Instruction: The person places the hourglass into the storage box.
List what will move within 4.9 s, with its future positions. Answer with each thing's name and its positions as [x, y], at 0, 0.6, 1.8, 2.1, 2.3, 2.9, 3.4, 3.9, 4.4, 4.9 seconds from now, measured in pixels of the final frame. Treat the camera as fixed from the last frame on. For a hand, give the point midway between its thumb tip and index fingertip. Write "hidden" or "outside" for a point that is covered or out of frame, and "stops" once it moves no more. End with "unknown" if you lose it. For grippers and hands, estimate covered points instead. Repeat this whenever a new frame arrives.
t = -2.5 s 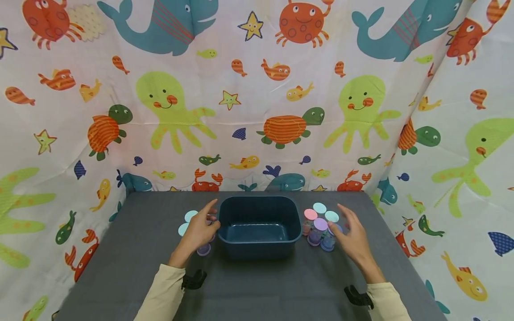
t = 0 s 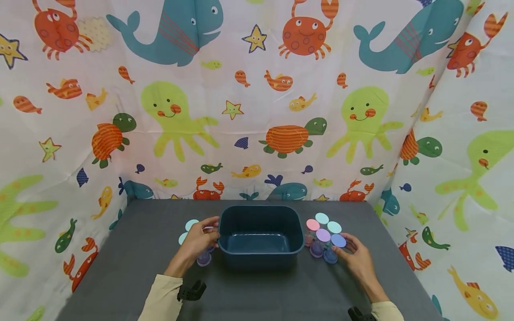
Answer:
blue hourglass: [334, 249] [337, 244] [340, 227] [332, 221] [326, 217] [303, 214] [289, 213] [275, 213] [260, 212] [247, 215]
right hand: [337, 240] [340, 234] [344, 215] [336, 210] [329, 206] [308, 204] [294, 203] [279, 203] [263, 202] [249, 205]

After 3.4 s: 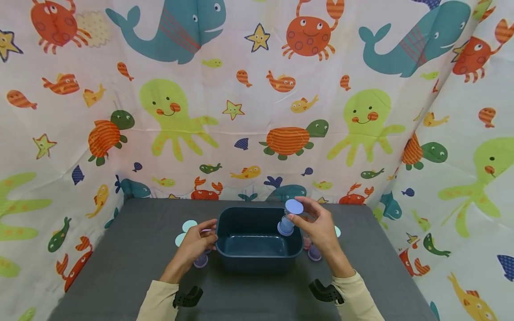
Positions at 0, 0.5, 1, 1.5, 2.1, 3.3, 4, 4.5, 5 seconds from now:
blue hourglass: [290, 218] [275, 217] [260, 215] [246, 218] [240, 221] [236, 229] [235, 233] stops
right hand: [294, 206] [279, 206] [263, 205] [248, 207] [241, 212] [236, 220] [235, 224] [238, 221] [247, 213]

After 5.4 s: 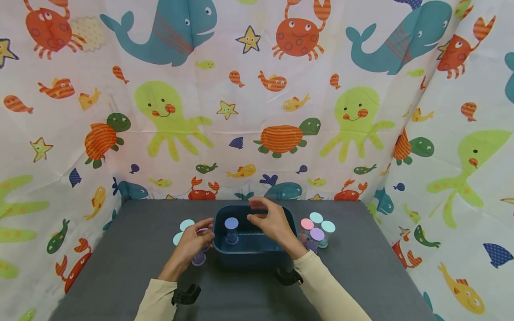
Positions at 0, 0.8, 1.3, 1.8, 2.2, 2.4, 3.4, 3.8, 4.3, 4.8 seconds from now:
mint green hourglass: [325, 235] [325, 235] [325, 235] [325, 235] [325, 235] [325, 235] [325, 235] [325, 236] [327, 235] [334, 227]
right hand: [250, 207] [283, 204] [310, 202] [327, 207] [333, 215] [333, 218] [326, 223] [326, 225] [330, 224] [337, 215]

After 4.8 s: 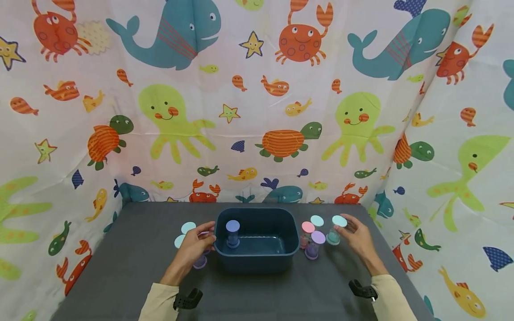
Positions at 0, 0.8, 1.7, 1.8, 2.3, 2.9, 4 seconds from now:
mint green hourglass: [337, 230] [335, 217] [302, 210] [298, 210] [281, 210] [264, 218] [251, 228]
right hand: [338, 218] [337, 206] [306, 199] [302, 200] [283, 201] [264, 208] [252, 220]

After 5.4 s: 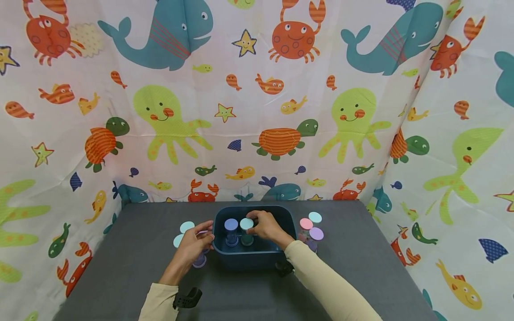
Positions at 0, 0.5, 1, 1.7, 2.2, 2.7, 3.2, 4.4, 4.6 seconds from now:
right hand: [249, 224] [250, 219] [256, 213] [281, 208] [299, 209] [312, 214] [319, 221] [315, 231] [316, 232]

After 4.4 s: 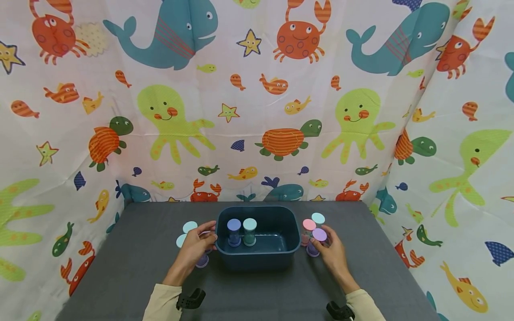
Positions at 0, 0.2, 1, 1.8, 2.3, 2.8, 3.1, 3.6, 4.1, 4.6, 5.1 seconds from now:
purple hourglass: [316, 243] [317, 244] [324, 237] [316, 223] [298, 214] [284, 217] [278, 219] [271, 221] [267, 224] [265, 227] [265, 231]
right hand: [318, 232] [319, 233] [325, 226] [319, 212] [302, 205] [286, 207] [279, 209] [272, 211] [269, 215] [266, 219] [266, 223]

